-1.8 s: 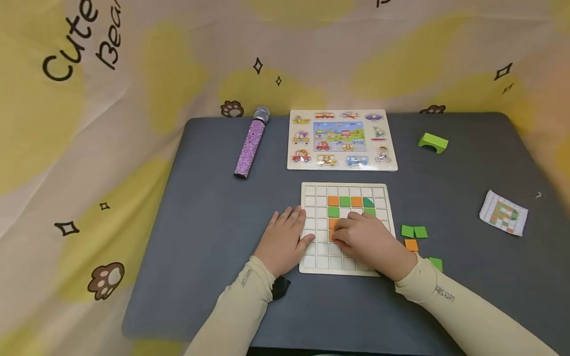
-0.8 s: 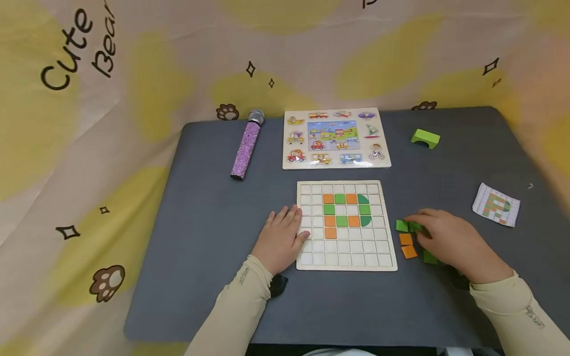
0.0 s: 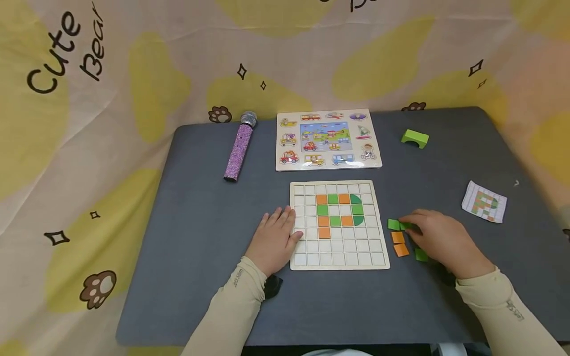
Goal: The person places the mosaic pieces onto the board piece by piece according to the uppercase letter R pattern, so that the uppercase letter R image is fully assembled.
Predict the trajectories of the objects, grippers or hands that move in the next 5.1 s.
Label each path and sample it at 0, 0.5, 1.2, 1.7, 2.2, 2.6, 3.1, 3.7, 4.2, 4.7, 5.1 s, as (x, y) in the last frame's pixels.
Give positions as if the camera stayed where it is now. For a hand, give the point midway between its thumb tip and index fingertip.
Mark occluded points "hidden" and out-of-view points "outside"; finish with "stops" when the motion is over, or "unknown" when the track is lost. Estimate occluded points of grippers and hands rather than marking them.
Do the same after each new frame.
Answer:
green square mosaic tile: (406, 225) (405, 226) (345, 233) (336, 232) stops
orange square mosaic tile: (398, 237) (398, 237) (398, 237) (398, 237) (398, 237) (398, 237) (398, 237) (398, 237) (397, 238) (391, 236) (341, 244)
right hand: (400, 229) (401, 229) (346, 241) (335, 242) (336, 242) (335, 240) (335, 239) (390, 229) (393, 241) (387, 241) (339, 250)

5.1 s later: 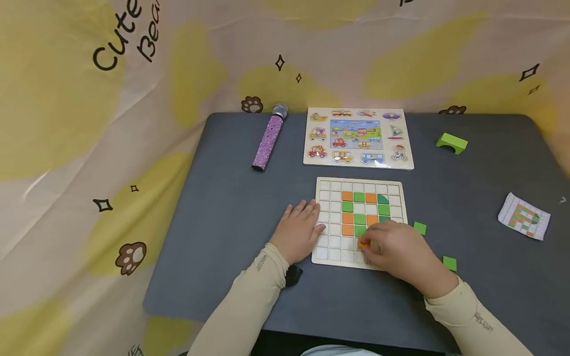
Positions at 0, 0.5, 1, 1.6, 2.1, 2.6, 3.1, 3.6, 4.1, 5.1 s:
orange square mosaic tile: (364, 242) (346, 241) stops
green square mosaic tile: (450, 263) (450, 263) (450, 263) (450, 263) (450, 263) (450, 263) (383, 247) (370, 243) (375, 243) (375, 243)
green square mosaic tile: (419, 228) (419, 228) (419, 228) (419, 228) (419, 228) (419, 228) (419, 228) (419, 228) (419, 228) (398, 230)
right hand: (362, 248) (344, 250) (361, 242) (442, 252) (438, 258) (441, 266) (385, 252) (369, 252) (412, 233) (392, 236)

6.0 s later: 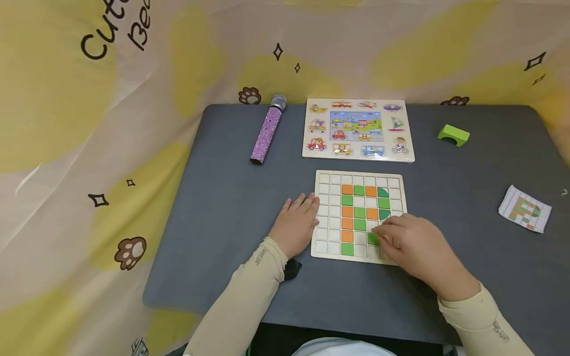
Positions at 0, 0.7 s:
right hand: (374, 237) (422, 252)

